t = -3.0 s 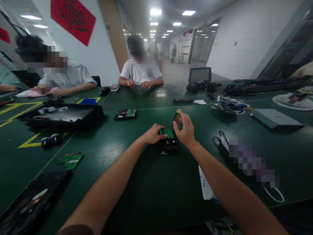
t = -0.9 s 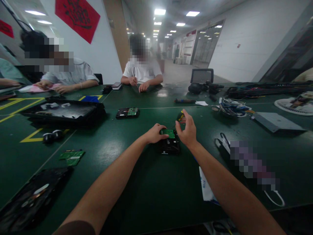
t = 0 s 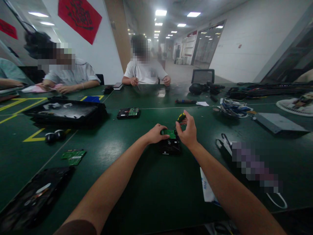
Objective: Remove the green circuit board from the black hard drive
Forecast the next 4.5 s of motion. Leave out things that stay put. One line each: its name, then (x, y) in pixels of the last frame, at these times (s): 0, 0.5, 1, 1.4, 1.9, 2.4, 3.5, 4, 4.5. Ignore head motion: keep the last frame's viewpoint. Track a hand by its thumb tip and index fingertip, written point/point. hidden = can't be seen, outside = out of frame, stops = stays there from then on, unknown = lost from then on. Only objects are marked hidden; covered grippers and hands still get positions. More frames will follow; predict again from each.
black and yellow screwdriver: (179, 121) (178, 120) (179, 120) (178, 121) (179, 120) (179, 121) (180, 121) (188, 121) (195, 121)
right hand: (178, 123)/(185, 110) (178, 123)/(183, 110) (178, 124)/(183, 110) (177, 123)/(183, 110) (177, 123)/(183, 111) (177, 123)/(183, 110) (178, 123)/(185, 111) (186, 121)/(194, 110) (191, 112)/(196, 107)

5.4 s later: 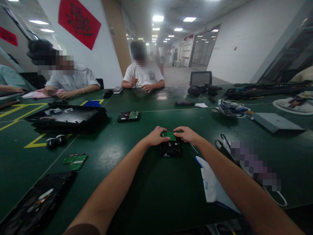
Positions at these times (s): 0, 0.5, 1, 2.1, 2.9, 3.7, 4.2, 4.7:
black hard drive with green circuit board: (171, 144) (170, 144) (170, 144) (170, 144) (171, 145) (167, 141) (162, 138) (169, 137)
black and yellow screwdriver: (188, 141) (188, 141) (190, 140) (230, 151) (198, 135) (194, 133) stops
left hand: (169, 139)/(167, 131) (169, 139)/(167, 130) (169, 138)/(167, 130) (167, 130)/(161, 127) (181, 155)/(168, 137) (174, 152)/(162, 133) (173, 149)/(162, 133) (187, 161)/(176, 140)
right hand: (174, 134)/(173, 132) (174, 135)/(173, 132) (179, 132)/(179, 133) (226, 147)/(225, 146) (187, 127)/(187, 127) stops

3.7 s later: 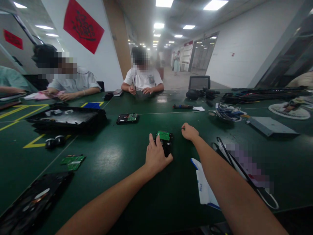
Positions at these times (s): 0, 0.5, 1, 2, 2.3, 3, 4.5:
black and yellow screwdriver: (191, 136) (190, 135) (191, 136) (192, 137) (193, 140) (186, 139) (171, 139)
left hand: (170, 154)/(159, 135) (170, 151)/(159, 135) (182, 162)/(173, 142) (164, 145)/(153, 125) (164, 146)/(151, 124) (161, 150)/(150, 126) (162, 147)/(155, 129)
right hand: (183, 129)/(183, 128) (183, 130)/(181, 129) (183, 130)/(183, 130) (184, 132)/(183, 132) (182, 136)/(182, 139) (176, 132)/(176, 133) (162, 136)/(162, 137)

